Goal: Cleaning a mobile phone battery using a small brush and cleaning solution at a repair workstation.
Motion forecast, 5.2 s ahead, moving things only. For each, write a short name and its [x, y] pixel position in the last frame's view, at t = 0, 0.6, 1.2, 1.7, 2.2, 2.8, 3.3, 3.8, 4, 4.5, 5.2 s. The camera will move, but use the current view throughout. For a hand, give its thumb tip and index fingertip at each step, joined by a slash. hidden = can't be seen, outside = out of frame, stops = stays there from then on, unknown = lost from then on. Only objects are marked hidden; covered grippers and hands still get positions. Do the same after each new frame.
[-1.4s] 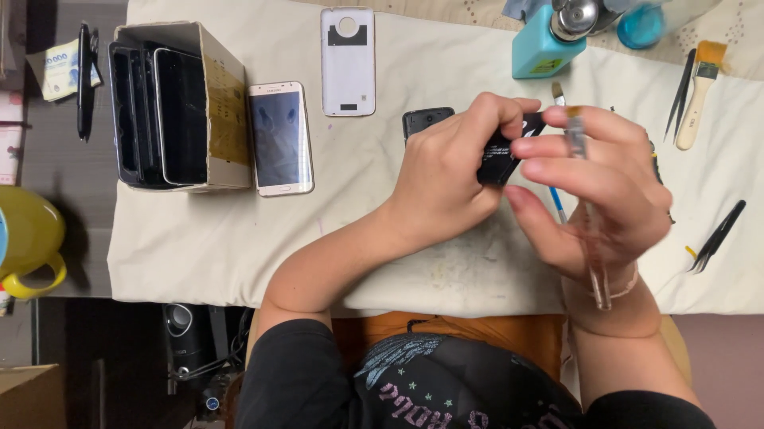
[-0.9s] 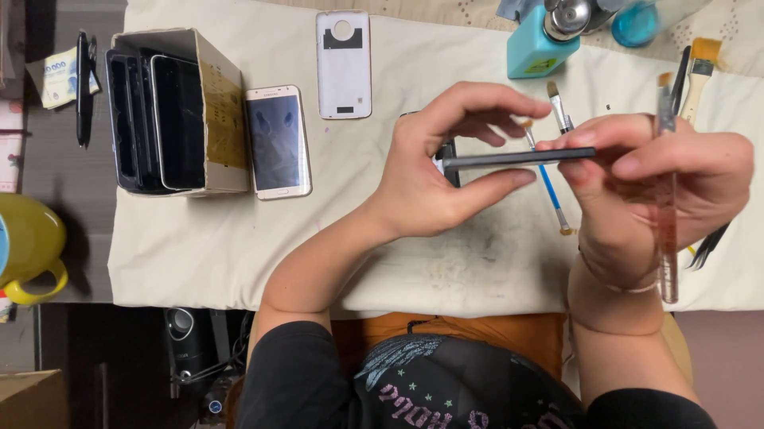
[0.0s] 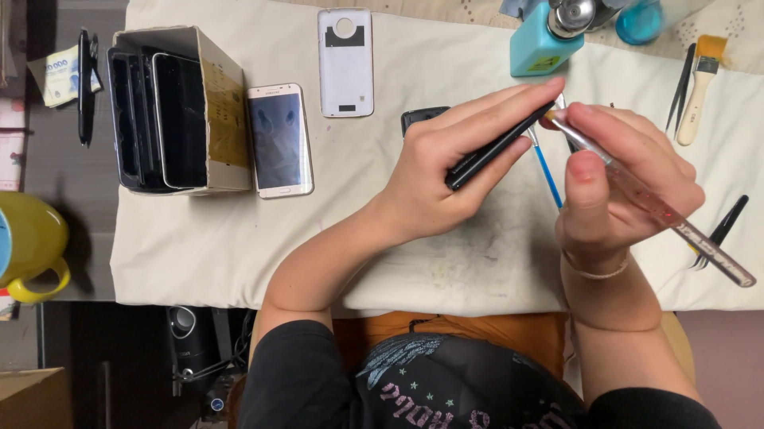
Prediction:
small brush with clear handle: [651, 200] [632, 199] [624, 205] [596, 215] [565, 247] [560, 254] [566, 250] [591, 231] [598, 221] [619, 202] [640, 192]
left hand: [527, 140]/[555, 89] [527, 139]/[551, 96] [513, 131]/[543, 88] [508, 137]/[539, 91] [509, 132]/[532, 84] [506, 140]/[532, 85] [503, 138]/[535, 86] [487, 146]/[537, 93] [500, 140]/[537, 95] [513, 135]/[539, 96] [520, 140]/[544, 100]
right hand: [580, 150]/[577, 111] [563, 145]/[552, 121] [563, 154]/[557, 125] [535, 166]/[524, 140] [500, 200]/[485, 184] [495, 212]/[483, 193] [502, 207]/[488, 188] [525, 182]/[510, 166] [531, 171]/[518, 156] [551, 152]/[540, 131] [574, 144]/[564, 115]

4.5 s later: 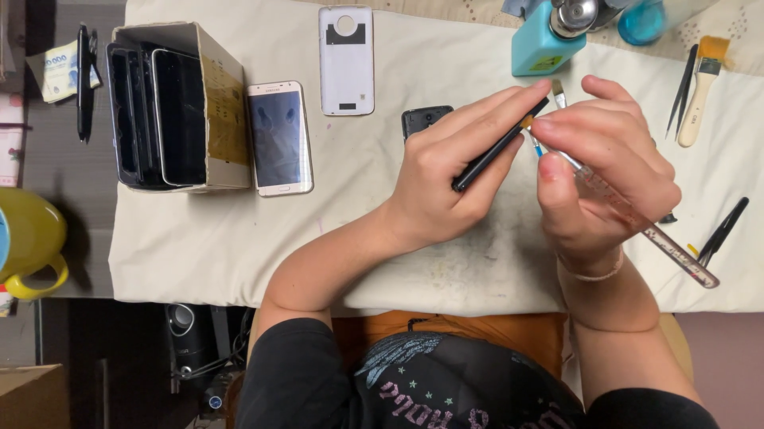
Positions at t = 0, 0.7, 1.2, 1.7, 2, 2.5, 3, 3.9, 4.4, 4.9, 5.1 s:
small brush with clear handle: [620, 203] [640, 193] [635, 198] [611, 219] [590, 239] [563, 264] [568, 261] [622, 214] [646, 193] [619, 215] [602, 233]
left hand: [514, 135]/[540, 95] [520, 139]/[544, 99] [519, 139]/[547, 99] [506, 137]/[543, 97] [488, 149]/[541, 99] [517, 137]/[543, 98] [517, 139]/[545, 98] [513, 138]/[546, 102] [519, 138]/[547, 101] [508, 136]/[543, 99] [498, 142]/[544, 100]
right hand: [551, 151]/[540, 131] [575, 143]/[564, 115] [569, 146]/[559, 120] [546, 169]/[534, 151] [525, 193]/[510, 177] [500, 219]/[484, 202] [507, 211]/[494, 194] [554, 157]/[536, 147] [578, 135]/[563, 120] [551, 164]/[537, 148] [534, 180]/[520, 168]

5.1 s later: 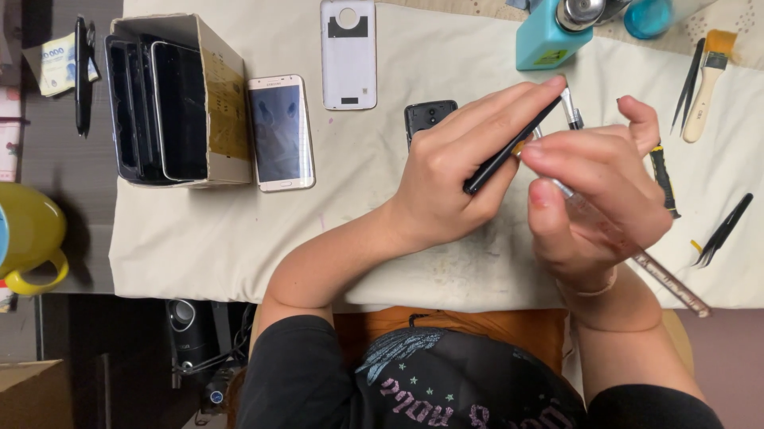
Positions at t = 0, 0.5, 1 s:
small brush with clear handle: [611, 230] [608, 246] [600, 254]
right hand: [542, 176]/[527, 163] [534, 189]/[517, 179] [532, 204]/[515, 189]

